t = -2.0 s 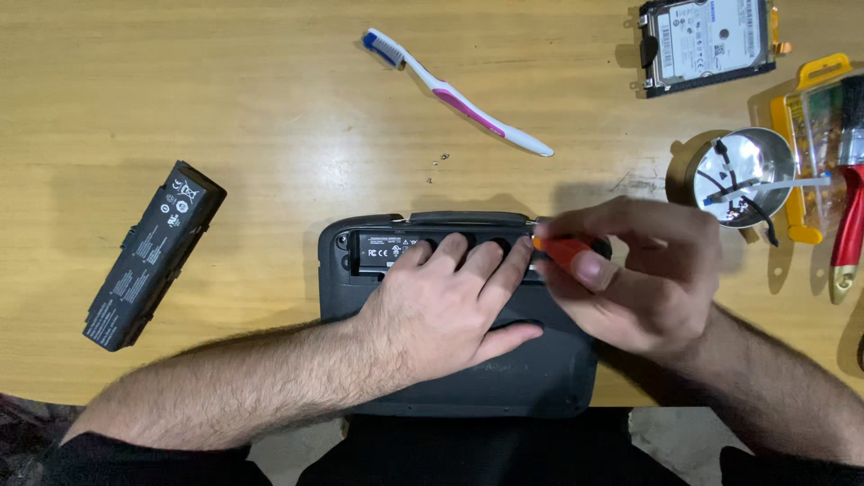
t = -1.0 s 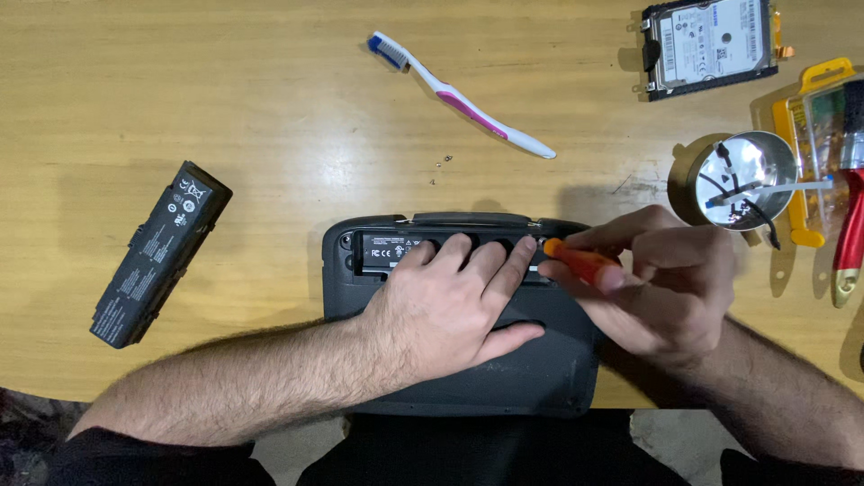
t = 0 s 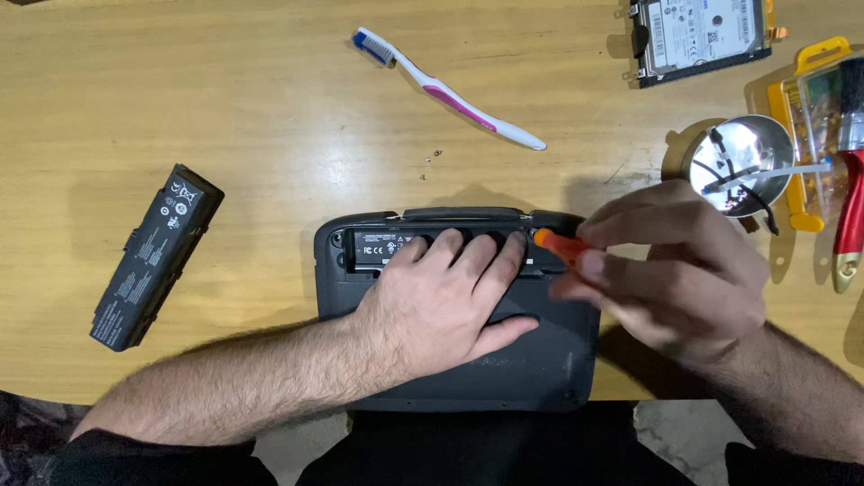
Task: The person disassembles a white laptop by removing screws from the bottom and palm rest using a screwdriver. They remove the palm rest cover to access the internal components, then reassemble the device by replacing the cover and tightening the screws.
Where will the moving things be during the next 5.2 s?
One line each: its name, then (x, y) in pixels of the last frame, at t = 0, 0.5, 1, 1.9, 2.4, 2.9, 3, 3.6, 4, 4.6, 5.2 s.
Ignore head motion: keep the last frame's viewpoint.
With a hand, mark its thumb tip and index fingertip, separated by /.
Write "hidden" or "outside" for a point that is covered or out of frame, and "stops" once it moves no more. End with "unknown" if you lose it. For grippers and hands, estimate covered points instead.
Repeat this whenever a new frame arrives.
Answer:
orange-handled screwdriver: (564, 247) (550, 246) (555, 265) (546, 245) (562, 247) (549, 250) (558, 250) (565, 247) (573, 245) (566, 213) (470, 172)
left hand: (538, 324)/(516, 237) (538, 326)/(517, 232) (536, 325)/(517, 231) (538, 326)/(517, 229) (537, 325)/(515, 232) (536, 325)/(517, 233) (538, 325)/(519, 231) (536, 327)/(516, 235) (537, 325)/(519, 233) (536, 325)/(517, 241) (524, 316)/(500, 306)
right hand: (548, 293)/(585, 264) (554, 283)/(574, 255) (553, 300)/(570, 258) (542, 272)/(559, 253) (543, 250)/(583, 253) (546, 233)/(565, 255) (540, 247)/(569, 260) (547, 254)/(585, 265) (539, 252)/(583, 253) (553, 217)/(605, 191) (463, 184)/(466, 156)

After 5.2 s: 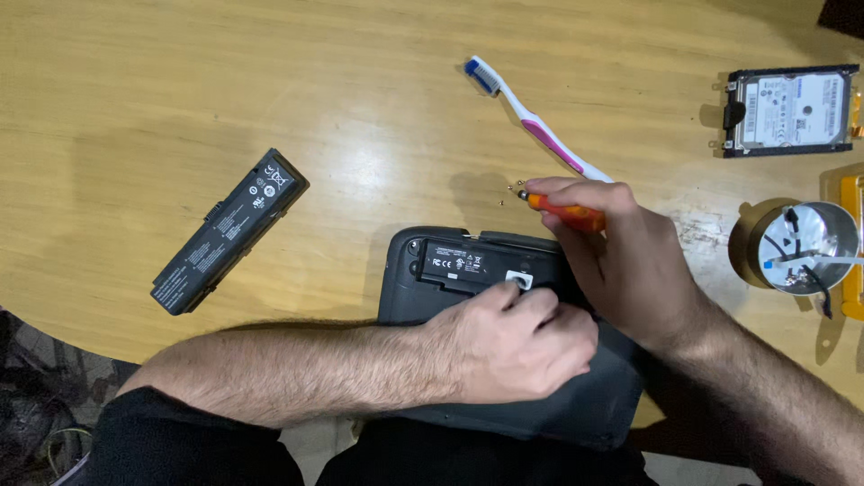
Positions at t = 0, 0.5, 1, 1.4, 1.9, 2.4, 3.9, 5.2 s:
orange-handled screwdriver: (564, 211) (660, 249) (633, 276) (629, 282) (623, 285) (617, 287) (603, 282) (608, 301)
tiny metal screw: (512, 189) (543, 270) (530, 285) (528, 281) (526, 281) (518, 277) (549, 265) (522, 287)
left hand: (587, 355)/(565, 341) (546, 296)/(511, 290) (539, 287)/(530, 278) (531, 273)/(528, 275) (528, 271)/(523, 275) (527, 272)/(520, 268) (524, 288)/(518, 281) (522, 286)/(516, 281)
right hand: (552, 219)/(566, 196) (672, 240)/(681, 221) (646, 275)/(662, 257) (631, 285)/(657, 266) (624, 291)/(654, 273) (621, 294)/(650, 273) (590, 291)/(624, 278) (604, 312)/(640, 294)

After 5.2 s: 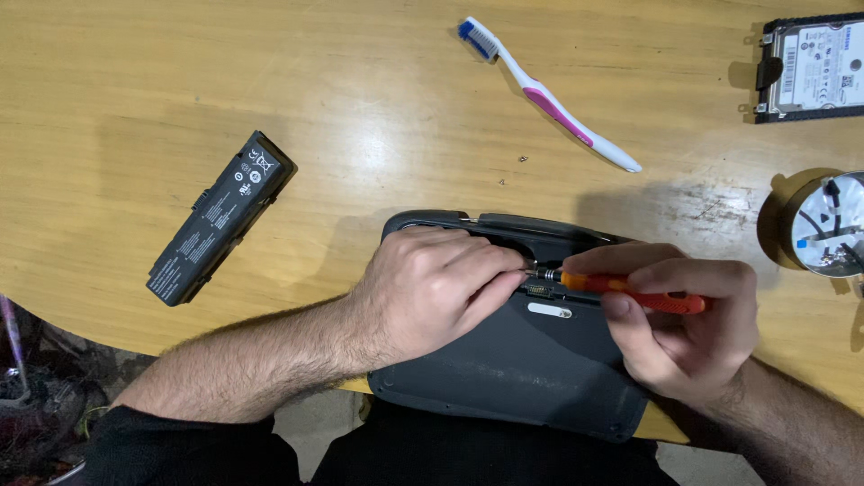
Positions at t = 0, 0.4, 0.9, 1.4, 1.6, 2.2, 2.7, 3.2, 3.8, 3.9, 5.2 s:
orange-handled screwdriver: (617, 286) (624, 277) (609, 269) (593, 281) (567, 266) (555, 283) (559, 272) (568, 266) (571, 266) (562, 270) (595, 229)
tiny metal screw: (524, 271) (537, 251) (552, 247) (546, 248) hidden hidden hidden hidden hidden hidden hidden
left hand: (522, 271)/(516, 265) (526, 276)/(502, 264) (528, 273)/(518, 258) (528, 275)/(526, 247) (528, 276)/(524, 247) (527, 278)/(512, 261) (526, 277)/(510, 262) (530, 278)/(519, 256) (526, 278)/(518, 254) (527, 279)/(516, 258) (526, 274)/(526, 245)
right hand: (612, 299)/(653, 279) (615, 281)/(663, 271) (593, 270)/(630, 266) (569, 278)/(580, 262) (553, 290)/(568, 272) (553, 286)/(563, 291) (556, 271)/(571, 266) (553, 254)/(580, 280) (549, 257)/(588, 278) (550, 272)/(565, 267) (585, 235)/(627, 201)

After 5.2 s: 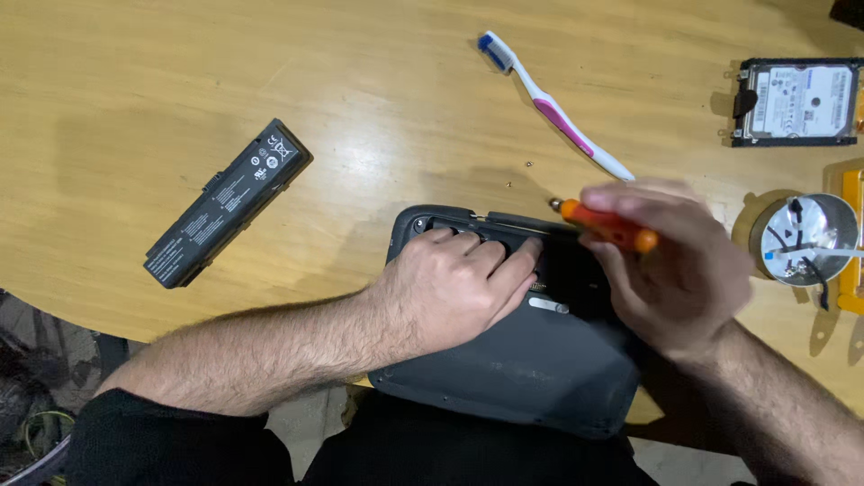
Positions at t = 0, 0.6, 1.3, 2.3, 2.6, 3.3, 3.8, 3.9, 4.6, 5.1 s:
orange-handled screwdriver: (602, 224) (552, 214) (729, 276) (682, 271) (652, 256) (657, 262) stops
tiny metal screw: (509, 185) (506, 189) (619, 287) (589, 278) (570, 264) (574, 263) (573, 262) (573, 262) stops
left hand: (529, 271)/(530, 243) (523, 264)/(513, 268) (539, 276)/(550, 272) (575, 332)/(580, 292) (566, 337)/(571, 283) (571, 335)/(566, 276) (569, 340)/(570, 276) (568, 340)/(570, 277) (572, 342)/(573, 267) (571, 343)/(570, 266)
right hand: (591, 232)/(635, 198) (546, 220)/(560, 208) (730, 274)/(768, 248) (684, 278)/(727, 248) (644, 260)/(675, 230) (643, 268)/(694, 242) (642, 263)/(692, 243) (641, 264)/(692, 243) (643, 267)/(688, 241) (649, 266)/(699, 245)

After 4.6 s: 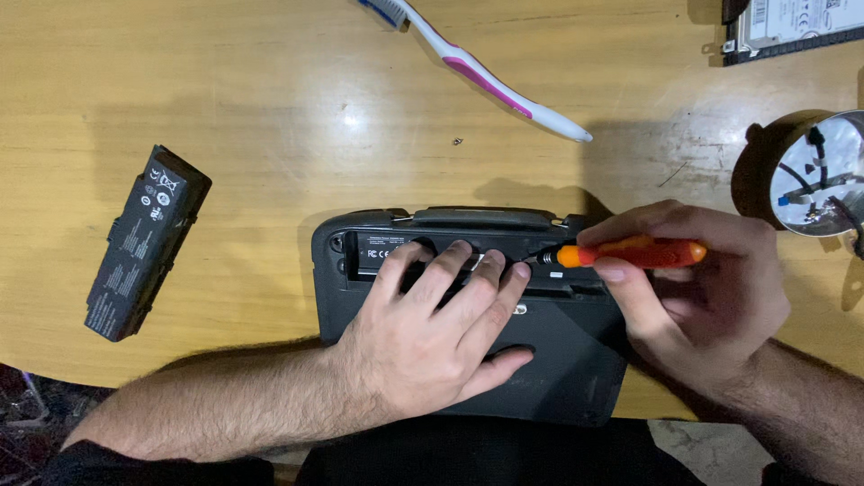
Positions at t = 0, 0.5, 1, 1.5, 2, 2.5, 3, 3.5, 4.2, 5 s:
orange-handled screwdriver: (616, 254) (617, 254) (608, 267) (574, 294) (543, 284) (543, 296) (549, 292) (551, 275) (533, 279) (535, 278)
left hand: (535, 349)/(521, 266) (534, 348)/(519, 265) (535, 349)/(518, 268) (533, 351)/(517, 270) (529, 355)/(508, 283) (527, 353)/(505, 281) (529, 353)/(501, 285) (529, 357)/(507, 279) stops
right hand: (602, 260)/(654, 224) (609, 259)/(666, 230) (601, 277)/(632, 244) (549, 309)/(576, 310) (523, 298)/(552, 297) (534, 311)/(548, 300) (524, 316)/(561, 299) (536, 307)/(559, 256) (534, 303)/(520, 251) (557, 302)/(513, 258)

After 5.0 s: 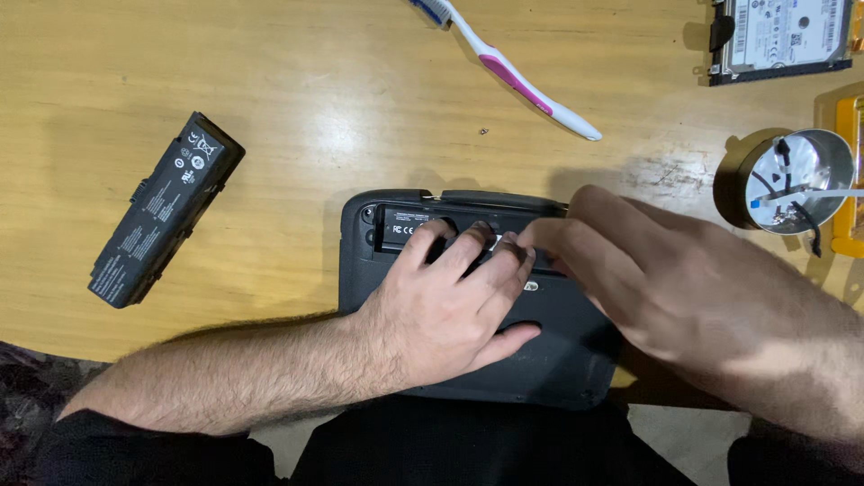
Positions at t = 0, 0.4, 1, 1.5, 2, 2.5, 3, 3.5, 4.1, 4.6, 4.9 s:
orange-handled screwdriver: (555, 246) (555, 246) (555, 252) (574, 254) (585, 271) (576, 271) (585, 254) (561, 257) hidden hidden hidden
right hand: (573, 270)/(537, 227) (568, 261)/(553, 231) (548, 269)/(605, 259) (566, 249)/(616, 251) (568, 295)/(630, 275) (577, 294)/(626, 279) (586, 266)/(611, 219) (565, 270)/(619, 284) (550, 293)/(582, 245) (613, 264)/(603, 247) (597, 264)/(599, 279)

